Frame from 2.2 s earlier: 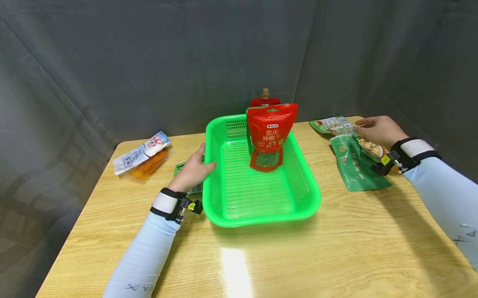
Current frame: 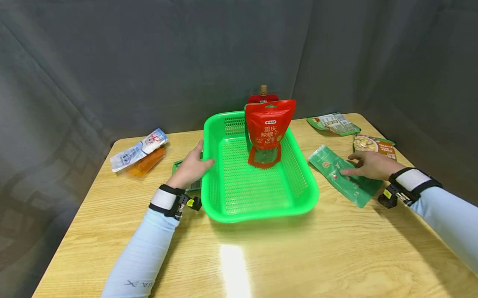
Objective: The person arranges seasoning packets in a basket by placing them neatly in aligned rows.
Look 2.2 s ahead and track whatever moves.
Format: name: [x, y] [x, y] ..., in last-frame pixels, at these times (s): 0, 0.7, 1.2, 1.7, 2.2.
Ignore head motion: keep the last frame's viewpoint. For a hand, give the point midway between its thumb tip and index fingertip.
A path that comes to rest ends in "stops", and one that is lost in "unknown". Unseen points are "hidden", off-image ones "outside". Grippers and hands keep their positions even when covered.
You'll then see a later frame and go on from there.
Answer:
teal-green salt pouch: [344, 175] [344, 176] [345, 168] [347, 146] hidden
right hand: [351, 166] [369, 177] [375, 163] [365, 124] unknown

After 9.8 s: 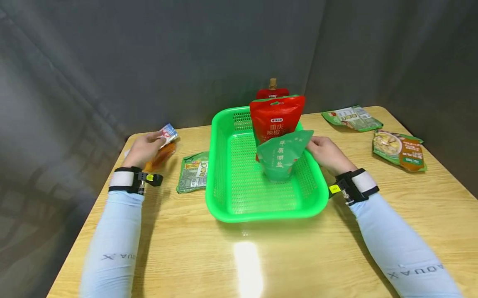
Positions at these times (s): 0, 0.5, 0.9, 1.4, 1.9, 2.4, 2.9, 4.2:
white and blue salt pouch: [161, 138] [161, 138] [155, 145] [161, 144] [160, 149] [158, 150] [157, 141] [226, 157]

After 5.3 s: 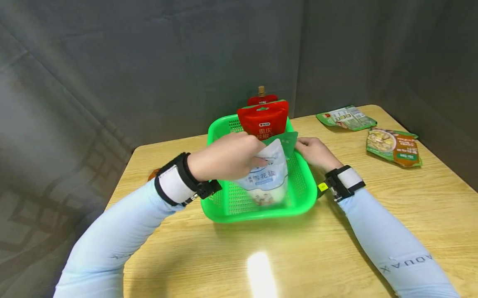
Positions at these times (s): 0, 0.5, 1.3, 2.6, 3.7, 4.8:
white and blue salt pouch: [266, 174] [276, 177] [280, 180] stops
left hand: [268, 167] [283, 171] [292, 173] [286, 161] [194, 146] [199, 166]

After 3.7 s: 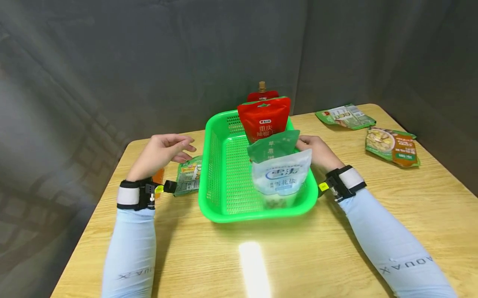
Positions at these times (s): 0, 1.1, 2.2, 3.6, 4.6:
small green seasoning packet: [189, 175] [191, 175] [183, 172] [172, 151] [207, 116]
left hand: [193, 143] [196, 163] [182, 167] [165, 148] [202, 111]

